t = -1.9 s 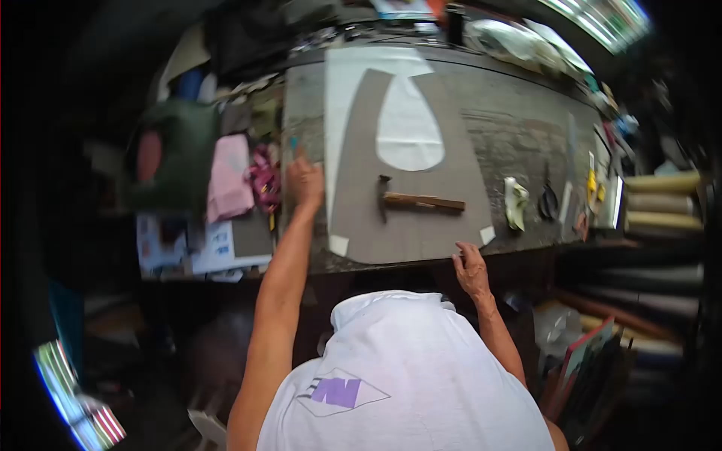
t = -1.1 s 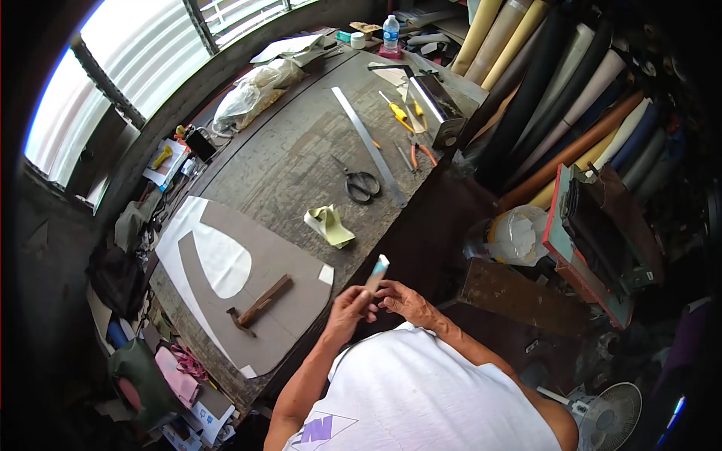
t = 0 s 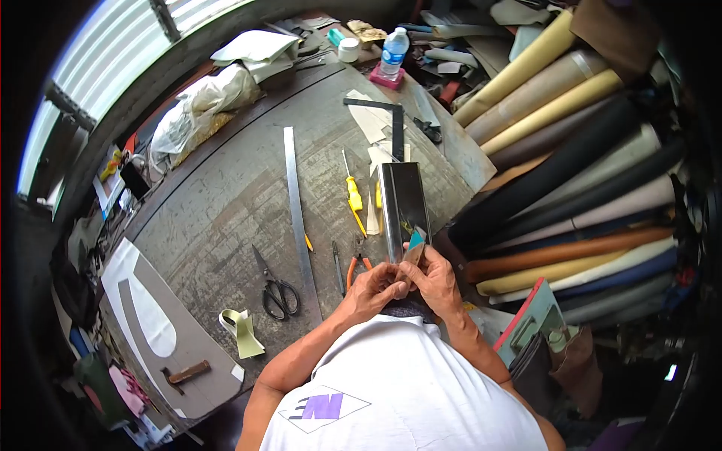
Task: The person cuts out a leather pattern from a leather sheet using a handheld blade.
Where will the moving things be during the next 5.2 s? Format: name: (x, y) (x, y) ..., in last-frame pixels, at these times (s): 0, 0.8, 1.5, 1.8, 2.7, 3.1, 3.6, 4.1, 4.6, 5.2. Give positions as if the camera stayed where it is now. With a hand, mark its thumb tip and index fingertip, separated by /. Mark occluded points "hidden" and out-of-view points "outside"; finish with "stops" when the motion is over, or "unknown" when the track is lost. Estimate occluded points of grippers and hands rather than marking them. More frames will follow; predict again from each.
leather knife with teal blade and brown handle: (413, 254) (396, 198) stops
clear plastic water bottle with blue label: (394, 53) (394, 53) (395, 57) (395, 56) (479, 89) (501, 133) (503, 147) (496, 139) (460, 107) (446, 99)
small white bottle cap: (400, 32) (400, 32) (400, 37) (400, 38) hidden hidden (529, 123) (509, 132) (476, 183) (465, 190)
left hand: (404, 285)/(402, 277) (408, 213)/(397, 202) (410, 94)/(390, 80) (396, 92)/(374, 76) (478, 81)/(476, 66) (506, 130)/(492, 124) (509, 154)/(509, 133) (485, 149)/(473, 140) (453, 206)/(439, 201) (447, 216)/(433, 212)
right hand: (403, 263)/(404, 256) (426, 112)/(431, 92) (387, 65)/(397, 48) (385, 61)/(399, 50) (478, 103)/(474, 74) (501, 149)/(495, 115) (504, 163)/(497, 128) (499, 154)/(493, 122) (458, 117)/(454, 94) (446, 107)/(440, 88)

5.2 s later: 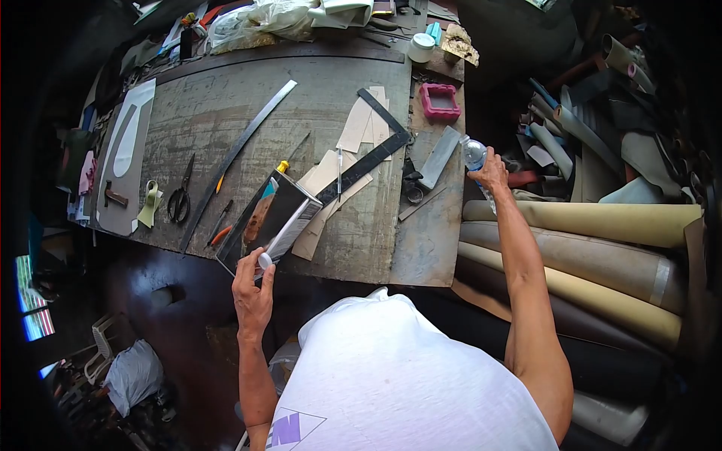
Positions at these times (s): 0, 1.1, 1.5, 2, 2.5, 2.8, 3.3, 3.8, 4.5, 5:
clear plastic water bottle with blue label: (481, 167) (480, 163) (480, 162) (481, 161) (480, 160) (481, 159) (480, 159) (476, 171) (471, 190) (467, 201)
small white bottle cap: (265, 260) (272, 267) (272, 268) (277, 268) stops
left hand: (271, 266)/(262, 250) (278, 272)/(269, 254) (278, 274)/(269, 255) (283, 273)/(274, 255) (285, 273)/(276, 256) stops
right hand: (472, 175)/(487, 151) (473, 173)/(486, 149) (472, 173)/(485, 148) (474, 171)/(485, 147) (474, 171)/(485, 147) (475, 170)/(485, 146) (474, 169)/(484, 144) (469, 180)/(479, 154) (464, 200)/(473, 171) (460, 210)/(469, 181)

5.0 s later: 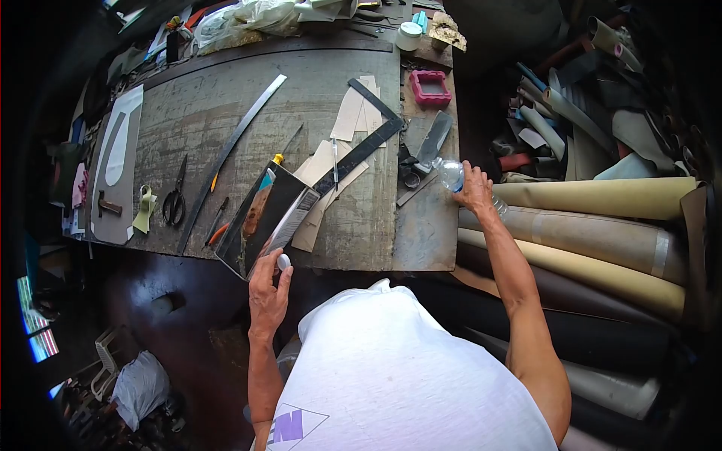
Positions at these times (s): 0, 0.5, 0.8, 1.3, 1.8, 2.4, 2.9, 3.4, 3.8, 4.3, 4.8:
clear plastic water bottle with blue label: (464, 183) (463, 187) (467, 172) (476, 152) (479, 154) (465, 181) (459, 198) (435, 238) (434, 243) (424, 244) (431, 246)
small white bottle cap: (283, 262) (285, 260) (285, 261) (290, 258) (300, 255) (285, 260) (353, 235) (420, 234) (406, 231) (406, 234) (395, 230)
left hand: (289, 267)/(281, 251) (291, 266)/(283, 250) (291, 266)/(283, 250) (296, 265)/(287, 249) (303, 262)/(296, 244) (290, 266)/(283, 247) (358, 237)/(356, 207) (421, 230)/(415, 204) (401, 219)/(400, 207) (389, 237)/(411, 213) (394, 233)/(388, 221)
right hand: (458, 192)/(465, 163) (454, 196)/(463, 167) (460, 184)/(469, 155) (470, 163)/(478, 136) (471, 164)/(479, 138) (458, 191)/(467, 164) (442, 211)/(473, 176) (419, 253)/(459, 214) (418, 256)/(449, 215) (415, 269)/(438, 217) (419, 265)/(437, 215)

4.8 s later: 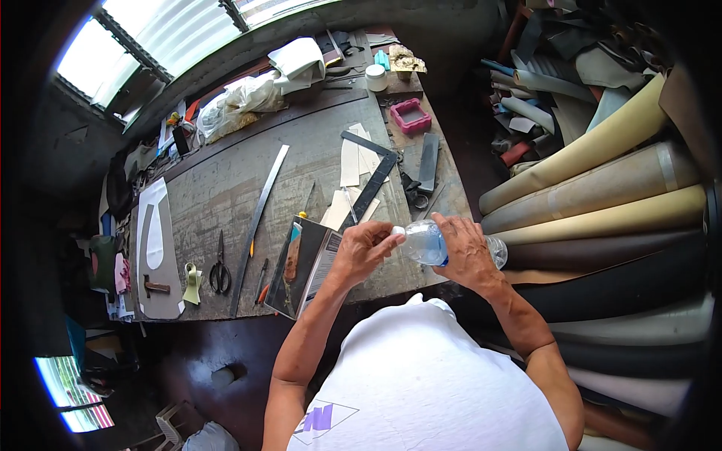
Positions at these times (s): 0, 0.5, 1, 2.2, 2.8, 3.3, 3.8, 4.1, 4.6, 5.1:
leather knife with teal blade and brown handle: (292, 253) (292, 253) (292, 253) (321, 249) (448, 181) (442, 148) (438, 173) (439, 155) (436, 173) (436, 139)
clear plastic water bottle with blue label: (442, 245) (458, 187) (415, 84) (409, 93) stops
small white bottle cap: (398, 235) (433, 153) (422, 46) (408, 66) stops
left hand: (403, 240)/(397, 234) (419, 242)/(396, 193) (351, 352)/(341, 341) (315, 269)/(311, 262) (301, 244)/(290, 239) (298, 240)/(290, 237) (297, 241)/(287, 237) stops
right hand: (437, 265)/(436, 216) (452, 211)/(449, 162) (406, 75)/(419, 64) (323, 275)/(322, 266) (449, 186)/(446, 173) (445, 153)/(440, 143) (444, 178)/(435, 167) (445, 162)/(437, 152) (443, 175)/(434, 164) (441, 148)/(433, 138)

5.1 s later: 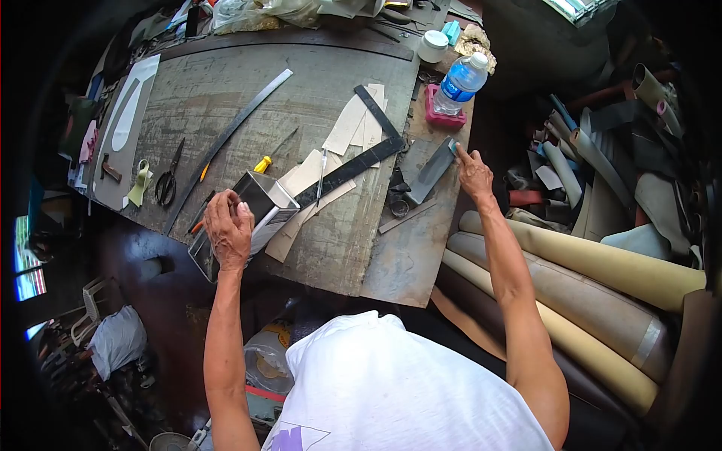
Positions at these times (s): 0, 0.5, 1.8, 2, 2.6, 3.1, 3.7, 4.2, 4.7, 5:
leather knife with teal blade and brown handle: (457, 151) (435, 183) (457, 154) (441, 174) (431, 178) (455, 152) (435, 174) (474, 137) (437, 168) (458, 150)
right hand: (456, 164)/(454, 148) (438, 196)/(435, 177) (455, 168)/(455, 152) (443, 184)/(442, 168) (434, 187)/(434, 171) (456, 161)/(456, 147) (438, 186)/(437, 168) (475, 146)/(474, 131) (448, 183)/(436, 169) (467, 163)/(456, 151)

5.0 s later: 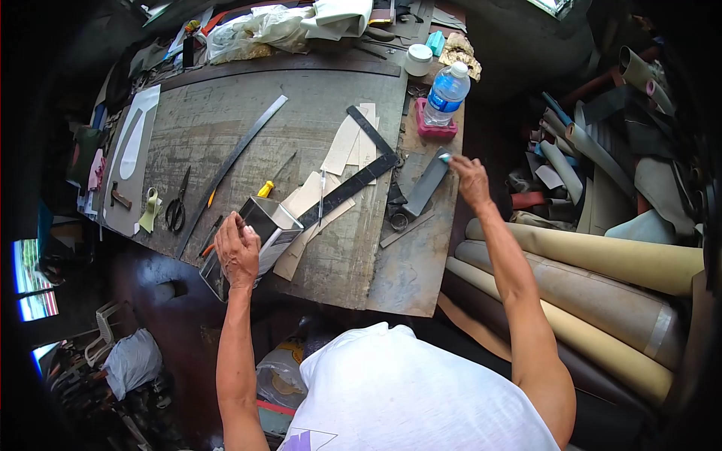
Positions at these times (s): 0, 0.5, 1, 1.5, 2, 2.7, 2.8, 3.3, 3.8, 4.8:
leather knife with teal blade and brown handle: (451, 160) (431, 190) (460, 157) (428, 191) (450, 162) (446, 165) (452, 159) (426, 195) (436, 191) (432, 182)
right hand: (461, 172)/(449, 161) (454, 190)/(437, 182) (467, 170)/(455, 158) (444, 203)/(428, 193) (463, 173)/(448, 163) (459, 178)/(446, 166) (461, 172)/(449, 160) (445, 208)/(428, 197) (444, 204)/(432, 187) (433, 193)/(433, 176)

